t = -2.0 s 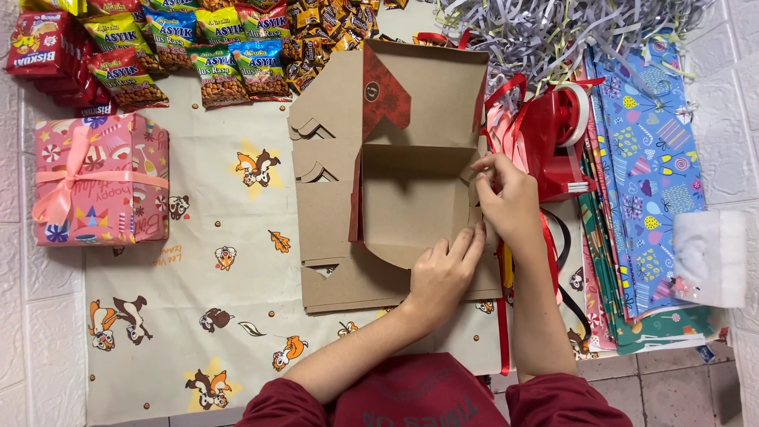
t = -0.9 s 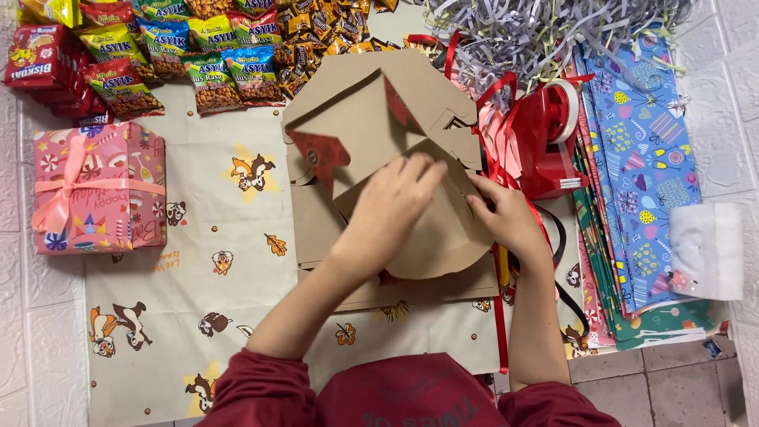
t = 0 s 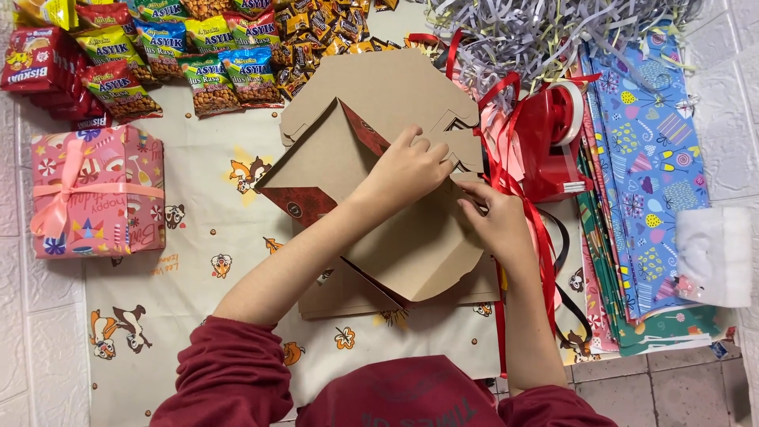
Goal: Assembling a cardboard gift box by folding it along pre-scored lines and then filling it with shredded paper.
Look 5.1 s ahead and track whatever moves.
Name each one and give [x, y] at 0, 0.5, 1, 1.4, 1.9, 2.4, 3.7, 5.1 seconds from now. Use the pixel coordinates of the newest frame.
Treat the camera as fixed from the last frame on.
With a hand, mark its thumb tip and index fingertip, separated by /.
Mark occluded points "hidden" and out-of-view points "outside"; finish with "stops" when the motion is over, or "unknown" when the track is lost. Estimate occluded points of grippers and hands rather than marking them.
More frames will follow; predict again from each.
cardboard gift box with red print: [377, 208] [379, 206] [378, 205] [379, 203] [376, 209] [373, 210] [375, 201] [427, 146]
left hand: [435, 161]/[436, 166] [443, 161]/[446, 170] [437, 159]/[441, 171] [446, 161]/[448, 173] [445, 183]/[443, 193] [434, 171]/[439, 181] [431, 173]/[439, 179] [392, 243]/[396, 237]
right hand: [461, 200]/[456, 181] [463, 199]/[458, 184] [466, 203]/[467, 201] [468, 201]/[469, 202] [461, 203]/[461, 204] [463, 210]/[462, 208] [455, 200]/[457, 190] [433, 215]/[432, 227]

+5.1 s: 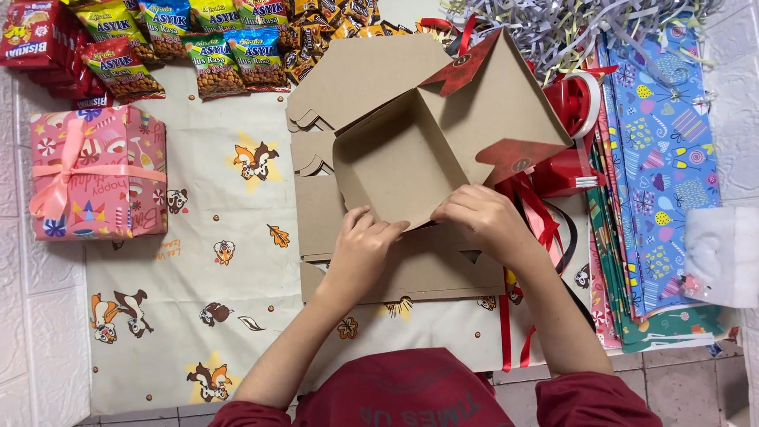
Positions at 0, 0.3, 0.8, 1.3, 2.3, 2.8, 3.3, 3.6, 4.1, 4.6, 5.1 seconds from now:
cardboard gift box with red print: [436, 136] [438, 140] [441, 143] [446, 145] [410, 152] [408, 156] [404, 139] [404, 144] [406, 140] [406, 140] [406, 134]
left hand: [397, 235]/[402, 229] [392, 232]/[396, 227] [389, 228]/[393, 225] [409, 230]/[405, 217] [326, 153]/[327, 129] [374, 220]/[376, 204] [379, 218]/[350, 225] [380, 229]/[365, 198] [381, 218]/[356, 212] [385, 233]/[370, 180] [307, 107]/[332, 94]
right hand: [441, 208]/[440, 220] [444, 217]/[433, 217] [446, 220]/[440, 221] [448, 213]/[440, 205] [454, 195]/[479, 157] [432, 245]/[442, 220] [437, 210]/[448, 211] [427, 233]/[453, 179] [423, 217]/[460, 186] [432, 241]/[483, 162] [506, 73]/[475, 67]

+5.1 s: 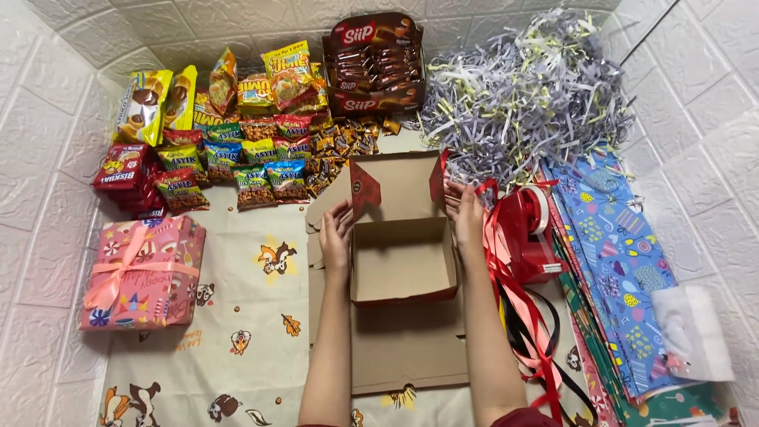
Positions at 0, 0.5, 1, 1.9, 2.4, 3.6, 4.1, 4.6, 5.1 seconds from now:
cardboard gift box with red print: [402, 231] [401, 240] [405, 241] [400, 239] [394, 241] [396, 245] [400, 245] [409, 253] [409, 253]
left hand: [325, 213]/[344, 203] [338, 216]/[363, 216] [376, 231]/[372, 205] [335, 218]/[372, 218] [332, 225]/[339, 212] [325, 278]/[310, 256] [361, 280]/[349, 251] [324, 270]/[337, 260] [304, 214]/[315, 206]
right hand: [474, 187]/[451, 183] [461, 188]/[450, 191] [434, 254]/[448, 197] [466, 198]/[435, 205] [469, 199]/[458, 194] [441, 292]/[452, 252] [453, 300]/[453, 259] [461, 287]/[466, 259] [489, 235]/[482, 222]

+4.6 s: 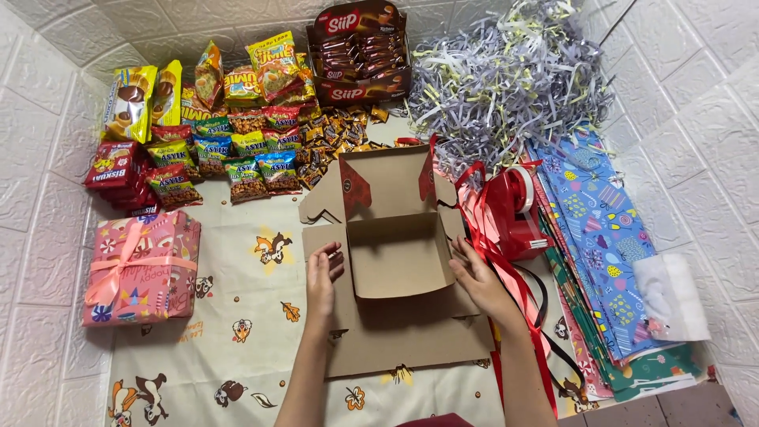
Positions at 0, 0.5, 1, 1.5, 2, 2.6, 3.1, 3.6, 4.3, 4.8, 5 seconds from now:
handful of shredded paper: hidden hidden hidden hidden [514, 81] [589, 23] [602, 19] [615, 15] [581, 11] [575, 27] [564, 69]
left hand: [321, 254]/[333, 245] [298, 201]/[308, 193] [506, 85]/[517, 81] [500, 79]/[511, 50] [491, 109]/[511, 46] [493, 78]/[496, 75] [481, 100]/[486, 83] [473, 119]/[490, 104] outside unknown
right hand: [453, 264]/[457, 237] [477, 213]/[470, 200] [534, 155]/[525, 144] [509, 102]/[540, 45] [509, 96]/[515, 84] outside/[647, 3] unknown

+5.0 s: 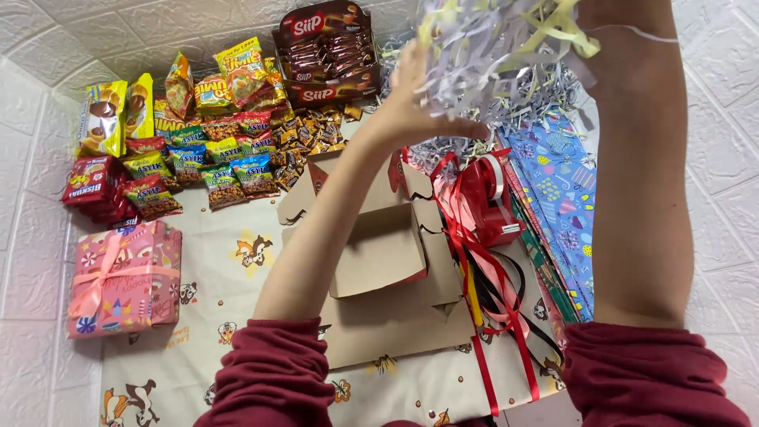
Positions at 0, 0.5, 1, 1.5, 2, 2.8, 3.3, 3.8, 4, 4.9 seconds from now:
handful of shredded paper: [498, 57] [401, 160] [369, 250] [376, 254] [376, 255] [376, 249] [379, 250] [371, 259] [372, 257] [369, 252]
left hand: [487, 135]/[442, 19] [326, 203]/[343, 192] [360, 276]/[343, 215] [366, 266]/[368, 262] [356, 266]/[365, 257] [342, 262]/[354, 245] [375, 287]/[387, 266] [377, 294]/[384, 272] [373, 298]/[377, 281] [325, 278]/[327, 276]
right hand: [577, 40]/outside [453, 185]/[443, 152] [372, 253]/[357, 237] [379, 233]/[378, 218] [394, 255]/[393, 254] [427, 248]/[419, 232] [404, 266]/[399, 257] [386, 253]/[379, 244] [382, 264]/[362, 247] [360, 284]/[347, 276]

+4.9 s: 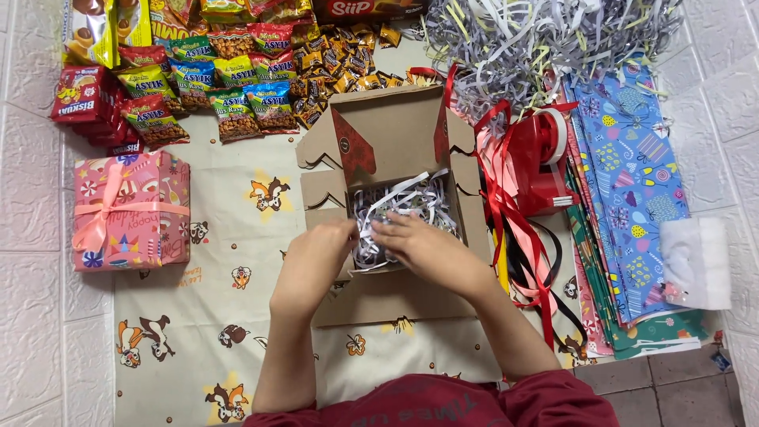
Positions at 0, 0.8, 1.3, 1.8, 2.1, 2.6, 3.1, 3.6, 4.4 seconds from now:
left hand: [353, 242]/[355, 241] [380, 238]/[398, 222] [379, 241]/[406, 222] [388, 219]/[398, 204] [383, 230]/[403, 212] [368, 241]/[395, 224] [400, 241]/[410, 231] [396, 252]/[407, 217] [325, 181]/[336, 169]
right hand: [389, 252]/[375, 240] [422, 222]/[416, 217] [429, 241]/[423, 232] [420, 225]/[393, 203] [423, 235]/[404, 231] [429, 234]/[416, 227] [424, 240]/[408, 229] [444, 212]/[430, 196] [481, 162]/[469, 149]

